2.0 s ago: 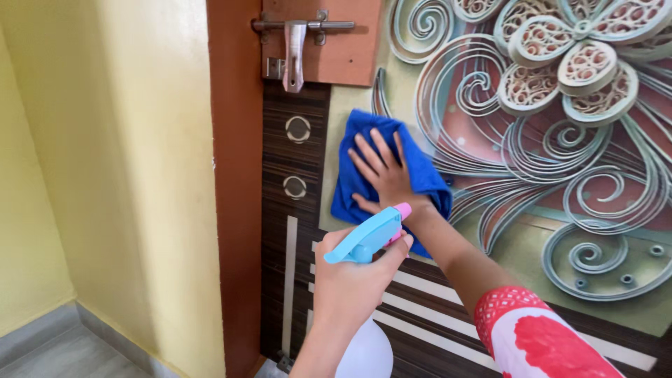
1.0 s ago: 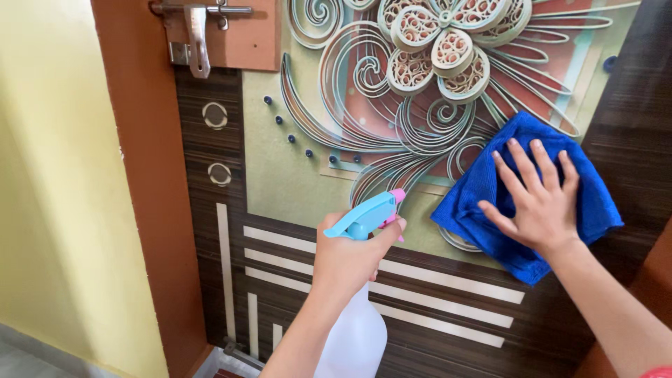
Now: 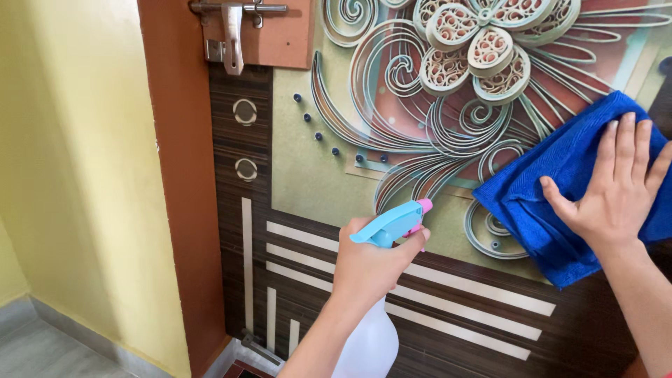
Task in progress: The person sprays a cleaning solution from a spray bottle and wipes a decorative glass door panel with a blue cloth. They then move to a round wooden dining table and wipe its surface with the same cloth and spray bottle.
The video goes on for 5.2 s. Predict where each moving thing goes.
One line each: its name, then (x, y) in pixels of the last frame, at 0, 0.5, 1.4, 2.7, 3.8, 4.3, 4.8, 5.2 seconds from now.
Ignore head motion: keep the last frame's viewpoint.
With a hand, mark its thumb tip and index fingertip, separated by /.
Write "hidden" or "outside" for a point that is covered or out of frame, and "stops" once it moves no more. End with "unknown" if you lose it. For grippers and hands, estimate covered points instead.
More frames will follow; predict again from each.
white spray bottle with blue and pink trigger head: (374, 312) (371, 302) (310, 266) (313, 264) (361, 278) (321, 280) (316, 274) (302, 270)
blue cleaning cloth: (580, 189) (589, 192) (428, 148) (329, 168) hidden hidden (462, 213) (421, 198)
left hand: (424, 233)/(418, 235) (408, 229)/(401, 231) (329, 194)/(328, 196) (324, 180)/(320, 175) (378, 188)/(373, 184) (338, 193)/(334, 189) (329, 190)/(326, 191) (311, 189)/(310, 191)
right hand: (543, 176)/(613, 124) (538, 176)/(598, 133) (387, 149)/(401, 90) (304, 168)/(293, 131) unknown

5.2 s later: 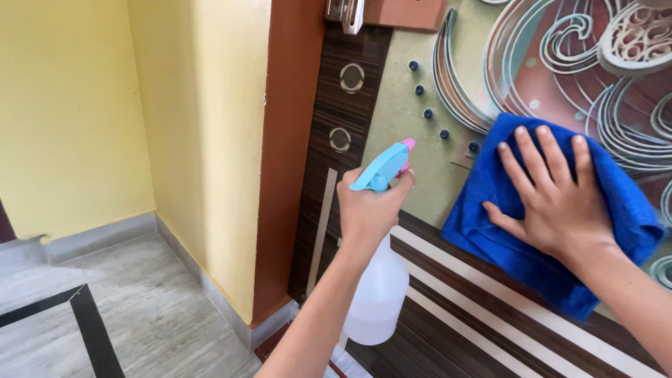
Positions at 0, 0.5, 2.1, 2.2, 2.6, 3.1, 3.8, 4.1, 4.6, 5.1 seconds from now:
white spray bottle with blue and pink trigger head: (379, 258) (327, 242) (331, 263) (335, 263) (342, 258) (330, 251) (315, 233) (306, 230) (303, 230) (292, 229)
blue cleaning cloth: (550, 212) (430, 172) (415, 236) (419, 233) (483, 170) (558, 143) (442, 145) (406, 146) (363, 146) (360, 215)
left hand: (409, 172)/(407, 174) (354, 169)/(354, 170) (367, 164)/(366, 165) (369, 164)/(368, 164) (380, 171)/(374, 177) (366, 174)/(359, 182) (349, 157)/(346, 160) (339, 157)/(336, 160) (334, 159)/(332, 159) (321, 153)/(317, 157)
right hand: (483, 205)/(502, 145) (387, 169)/(393, 117) (365, 225)/(365, 203) (368, 224)/(368, 201) (446, 164)/(446, 111) (530, 141)/(567, 72) (401, 143)/(412, 89) (367, 146)/(373, 95) (331, 149)/(333, 104) (320, 203)/(325, 173)

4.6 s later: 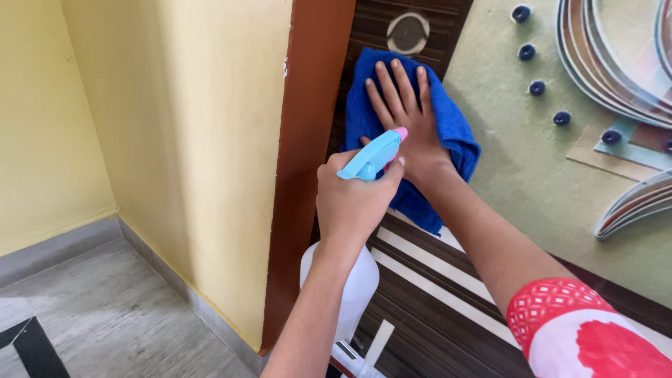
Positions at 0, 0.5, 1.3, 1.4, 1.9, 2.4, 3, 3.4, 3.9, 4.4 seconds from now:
white spray bottle with blue and pink trigger head: (359, 262) (346, 264) (450, 292) (469, 298) (518, 310) (549, 333) (601, 355) (587, 348) (640, 369) (625, 359)
blue cleaning cloth: (410, 136) (395, 220) (523, 233) (572, 209) (611, 256) (595, 342) outside outside outside outside
left hand: (400, 161)/(392, 161) (387, 155)/(374, 160) (538, 156)/(508, 159) (569, 163)/(532, 162) (617, 180)/(582, 178) (670, 201)/(627, 204) outside outside/(668, 243) outside outside
right hand: (364, 141)/(371, 80) (344, 206)/(347, 168) (467, 229)/(477, 174) (504, 205)/(522, 143) (538, 247)/(567, 185) (528, 335)/(525, 279) outside outside outside outside

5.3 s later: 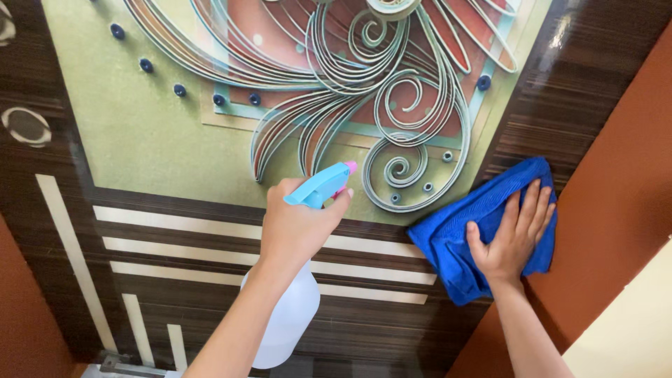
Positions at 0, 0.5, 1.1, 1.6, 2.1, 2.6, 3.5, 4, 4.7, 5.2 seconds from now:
white spray bottle with blue and pink trigger head: (300, 281) (309, 299) (269, 302) (165, 296) (51, 296) outside outside (92, 315) (212, 294) (239, 327)
blue cleaning cloth: (489, 231) (458, 296) (463, 236) (384, 180) (259, 154) (139, 146) (193, 270) (272, 261) (444, 279) (469, 275)
left hand: (349, 191)/(338, 192) (362, 215)/(352, 219) (321, 208)/(312, 213) (209, 190)/(203, 196) (87, 176)/(90, 192) outside (25, 191)/(25, 205) (135, 171)/(130, 182) (261, 190)/(252, 197) (300, 243)/(289, 248)
right hand: (469, 217)/(516, 187) (441, 284)/(481, 265) (434, 225)/(474, 191) (345, 180)/(363, 124) (218, 164)/(205, 98) (93, 160)/(58, 87) (142, 286)/(126, 248) (236, 270)/(223, 230) (411, 281)/(426, 248) (444, 273)/(473, 242)

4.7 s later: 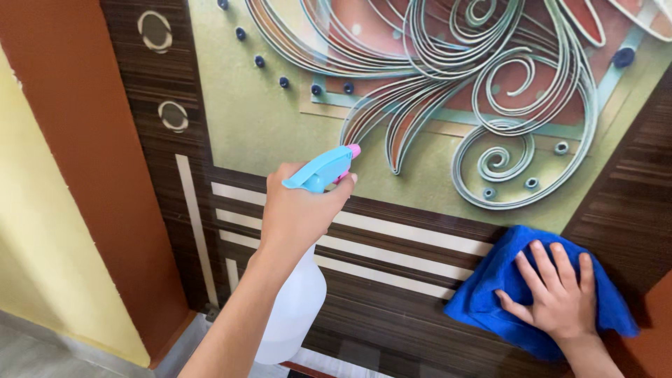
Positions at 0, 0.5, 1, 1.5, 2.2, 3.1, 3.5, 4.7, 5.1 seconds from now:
white spray bottle with blue and pink trigger head: (302, 268) (322, 303) (306, 333) (260, 319) (119, 310) (191, 308) (229, 303) (302, 298) (315, 293)
blue cleaning cloth: (542, 294) (578, 294) (511, 270) (441, 244) (270, 221) (297, 293) (345, 324) (530, 355) (554, 319)
left hand: (351, 176)/(342, 183) (383, 231)/(371, 236) (373, 268)/(362, 266) (320, 239)/(308, 245) (163, 215)/(158, 228) (233, 212)/(229, 222) (277, 217)/(273, 225) (357, 225)/(351, 229) (370, 220)/(361, 221)
right hand: (499, 290)/(521, 256) (542, 287)/(586, 255) unknown

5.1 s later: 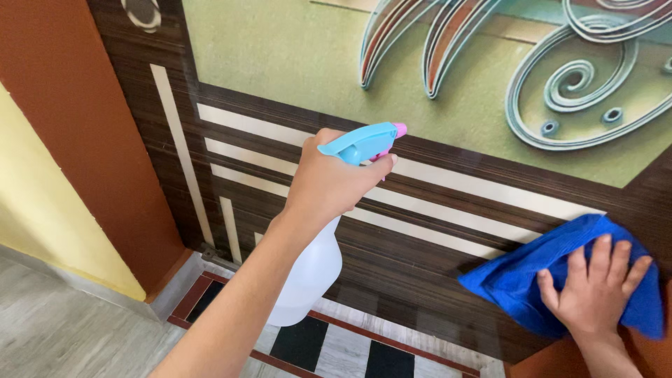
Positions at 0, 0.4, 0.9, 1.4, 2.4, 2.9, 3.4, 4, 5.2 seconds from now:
white spray bottle with blue and pink trigger head: (320, 239) (337, 231) (300, 218) (252, 198) (258, 196) (295, 191) (277, 194) (270, 196) (335, 195)
blue cleaning cloth: (569, 278) (624, 200) (601, 70) (457, 30) (335, 52) (528, 71) (551, 102) (586, 149) (551, 90)
left hand: (391, 158)/(379, 159) (416, 144)/(392, 145) (376, 108)/(366, 112) (314, 75)/(305, 84) (315, 58)/(311, 60) (358, 62)/(345, 77) (340, 68)/(323, 78) (341, 57)/(316, 67) (412, 75)/(399, 80)
right hand: (544, 269)/(578, 249) (625, 184)/outside (543, 66)/outside (412, 27)/outside (289, 69)/(252, 16) (478, 83)/(479, 5) (452, 90)/(477, 5) (411, 137)/(396, 46) (485, 158)/(452, 65)

